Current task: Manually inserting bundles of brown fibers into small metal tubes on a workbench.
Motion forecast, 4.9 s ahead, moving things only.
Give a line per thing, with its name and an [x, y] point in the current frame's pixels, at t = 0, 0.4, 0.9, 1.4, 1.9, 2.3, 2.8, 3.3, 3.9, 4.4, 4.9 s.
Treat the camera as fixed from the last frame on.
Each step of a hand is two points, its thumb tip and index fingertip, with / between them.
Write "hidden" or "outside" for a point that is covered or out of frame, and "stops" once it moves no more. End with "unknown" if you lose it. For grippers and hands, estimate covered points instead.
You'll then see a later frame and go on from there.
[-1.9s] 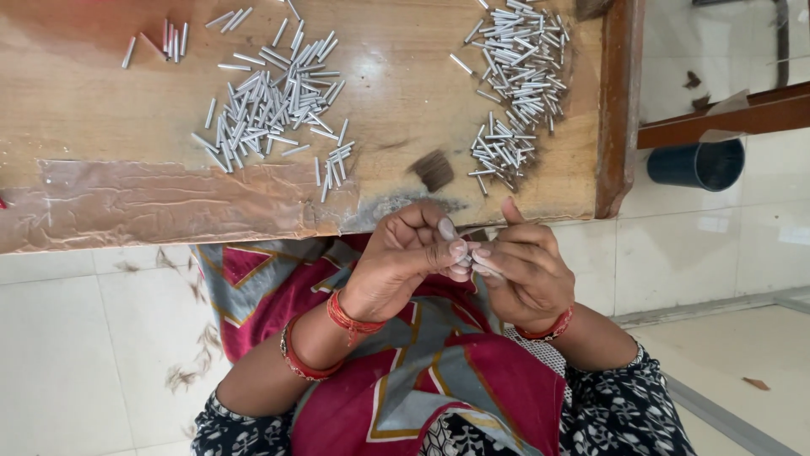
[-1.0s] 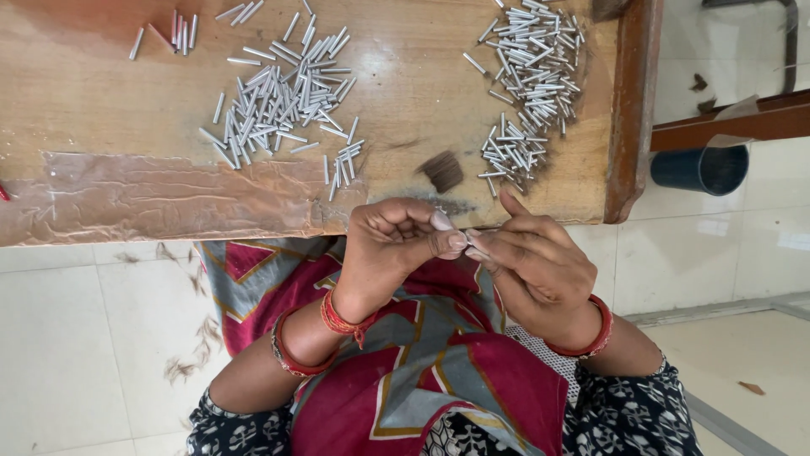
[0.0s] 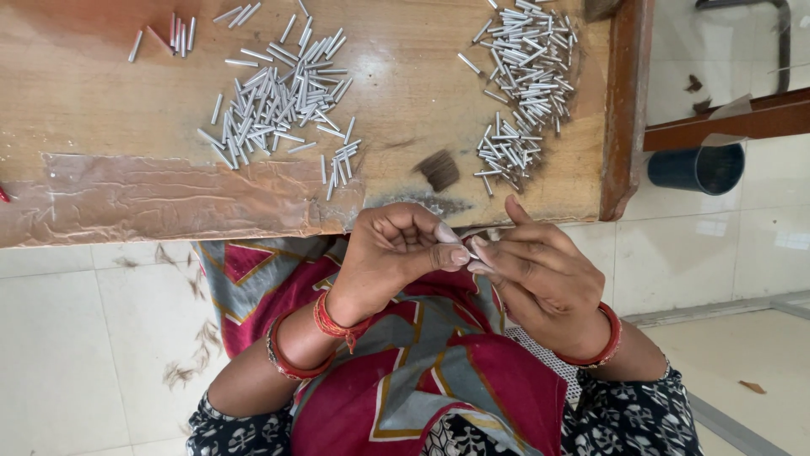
bundle of brown fibers: [438, 170] [438, 170] [449, 186] [452, 184] [449, 176] [437, 175] stops
small metal tube: [468, 252] [484, 213] hidden hidden hidden hidden hidden hidden hidden hidden hidden
small metal tube: hidden hidden hidden hidden hidden hidden hidden hidden hidden [458, 246] [465, 261]
left hand: [454, 253]/[448, 242] [453, 219]/[451, 204] [444, 192]/[451, 179] [445, 196]/[452, 170] [450, 186]/[451, 155] [422, 208]/[409, 184] [440, 251]/[437, 238] [453, 259]/[453, 253] [346, 123]/[337, 109] [452, 241]/[453, 224] [451, 249]/[449, 240]
right hand: [489, 268]/[478, 246] [502, 224]/[498, 210] [499, 222]/[467, 209] [467, 226]/[467, 216] [469, 232]/[467, 219] [468, 234]/[459, 221] [470, 256]/[461, 246] [477, 262]/[466, 248] [488, 247]/[481, 233] [486, 256]/[483, 245] [475, 264]/[479, 254]

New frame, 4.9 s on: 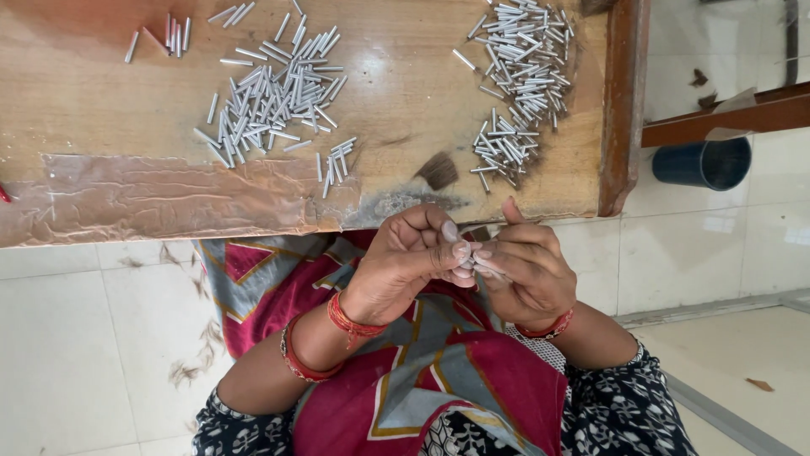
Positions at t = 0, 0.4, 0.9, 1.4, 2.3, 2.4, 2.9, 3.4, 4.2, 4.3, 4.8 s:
bundle of brown fibers: [437, 171] [437, 171] [437, 171] [437, 171] [447, 180] [451, 182] [450, 186] [457, 190] [440, 174] stops
small metal tube: [467, 260] [464, 238] [465, 244] [465, 246] hidden hidden hidden hidden hidden hidden hidden
left hand: [453, 247]/[451, 238] [445, 229]/[436, 216] [449, 242]/[441, 230] [448, 243]/[441, 232] [448, 182]/[443, 160] [446, 185]/[446, 166] [447, 193]/[451, 169] [456, 210]/[456, 175] [416, 220]/[403, 203] [425, 232]/[415, 217] [450, 245]/[443, 243]
right hand: [478, 263]/[482, 253] [476, 240]/[470, 227] [466, 260]/[473, 218] [485, 257]/[474, 237] [526, 187]/[518, 169] [507, 223]/[475, 206] [472, 230]/[465, 214] [475, 224]/[469, 218] [464, 237]/[462, 226] [463, 244]/[463, 230] [471, 260]/[467, 226]

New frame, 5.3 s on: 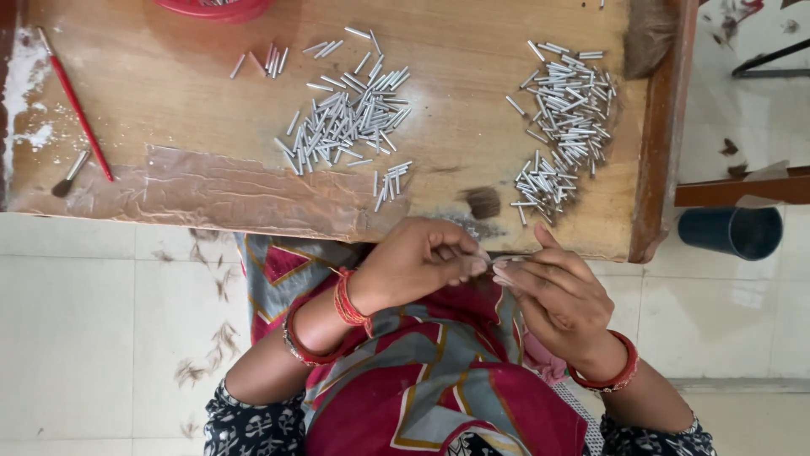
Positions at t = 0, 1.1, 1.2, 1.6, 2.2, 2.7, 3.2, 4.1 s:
small metal tube: hidden hidden hidden hidden [493, 280] [489, 284] [491, 268] [502, 266]
left hand: [479, 269]/[484, 266] [399, 175]/[401, 173] [395, 177]/[401, 168] [439, 247]/[478, 231] [479, 266]/[480, 256] [477, 272]/[473, 261] [477, 266]/[474, 257] [484, 266]/[482, 256]

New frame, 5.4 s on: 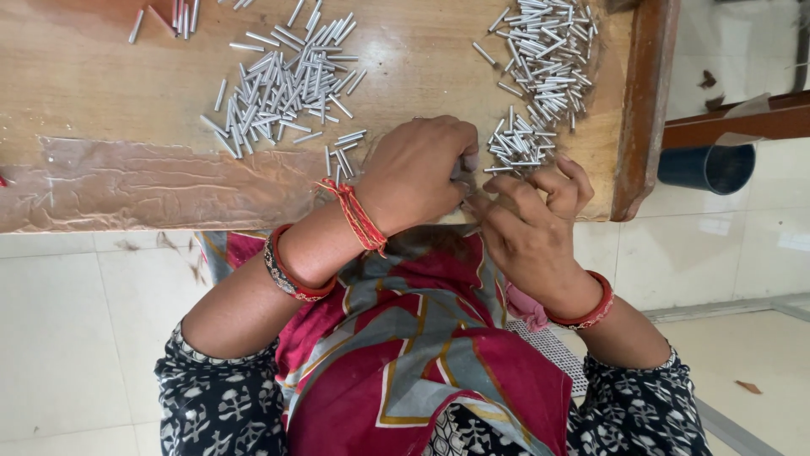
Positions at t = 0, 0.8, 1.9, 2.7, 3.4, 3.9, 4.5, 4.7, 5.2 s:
bundle of brown fibers: [461, 175] [452, 166] [447, 164] [447, 164] [447, 164] [447, 164] [447, 164] [447, 164] [452, 169]
small metal tube: hidden hidden hidden hidden [476, 253] [470, 231] [469, 236] [471, 242] hidden
left hand: [455, 183]/[463, 158] [462, 178]/[452, 154] [458, 246]/[457, 242] [371, 139]/[369, 122] [463, 238]/[462, 230] [453, 226]/[448, 211] [454, 236]/[447, 216] [457, 240]/[450, 226] [449, 175]/[444, 154]
right hand: [477, 211]/[475, 204] [479, 224]/[471, 201] [471, 253]/[467, 230] [487, 240]/[483, 227] [488, 255]/[488, 245] [488, 239]/[483, 224] [486, 255]/[481, 229] [486, 257]/[477, 235] [535, 194]/[509, 169]

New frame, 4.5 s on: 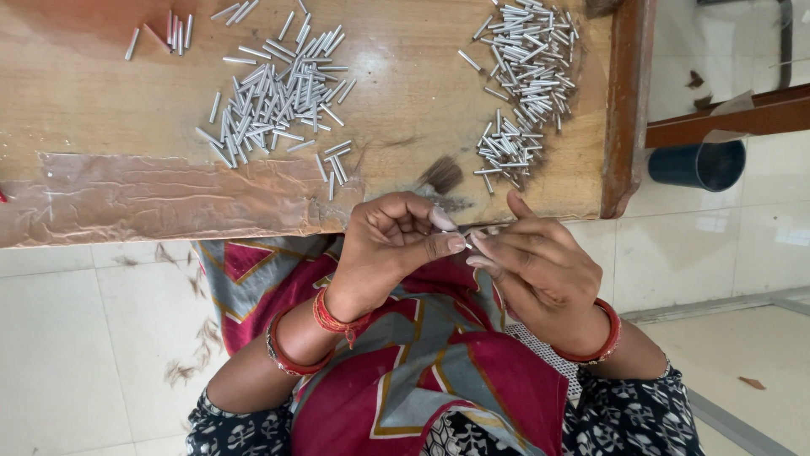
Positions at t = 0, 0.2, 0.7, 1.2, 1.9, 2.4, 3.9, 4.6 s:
left hand: [451, 243]/[443, 224] [454, 247]/[447, 234] [445, 184]/[439, 164] [444, 190]/[452, 172] [457, 196]/[460, 160] [429, 195]/[411, 173] [337, 139]/[336, 135] [452, 234]/[457, 215]
right hand: [483, 261]/[477, 236] [483, 264]/[473, 242] [529, 200]/[503, 176] [492, 223]/[468, 209] [478, 229]/[467, 220] [472, 237]/[460, 219] [488, 237]/[479, 224] [489, 250]/[480, 240]

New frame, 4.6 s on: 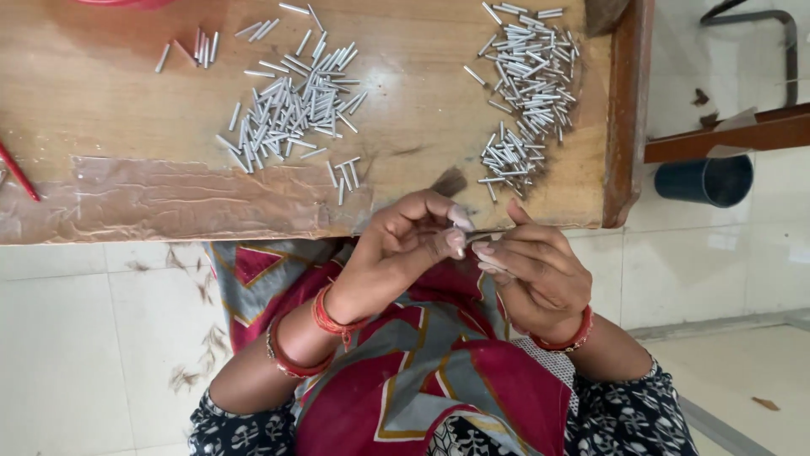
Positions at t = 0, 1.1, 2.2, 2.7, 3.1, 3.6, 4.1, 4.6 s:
bundle of brown fibers: [448, 182] [448, 182] [448, 182] [448, 182] [448, 182] [448, 182] [455, 190] [464, 205]
left hand: [458, 243]/[463, 225] [449, 238]/[447, 226] [454, 252]/[448, 233] [454, 252]/[452, 244] [453, 254]/[451, 244] [451, 254]/[447, 248] [445, 181]/[454, 170] [439, 239]/[431, 177]
right hand: [493, 259]/[485, 249] [484, 251]/[476, 236] [486, 265]/[478, 246] [486, 265]/[472, 246] [484, 265]/[471, 244] [483, 267]/[471, 248] [523, 219]/[497, 201] [522, 261]/[513, 177]

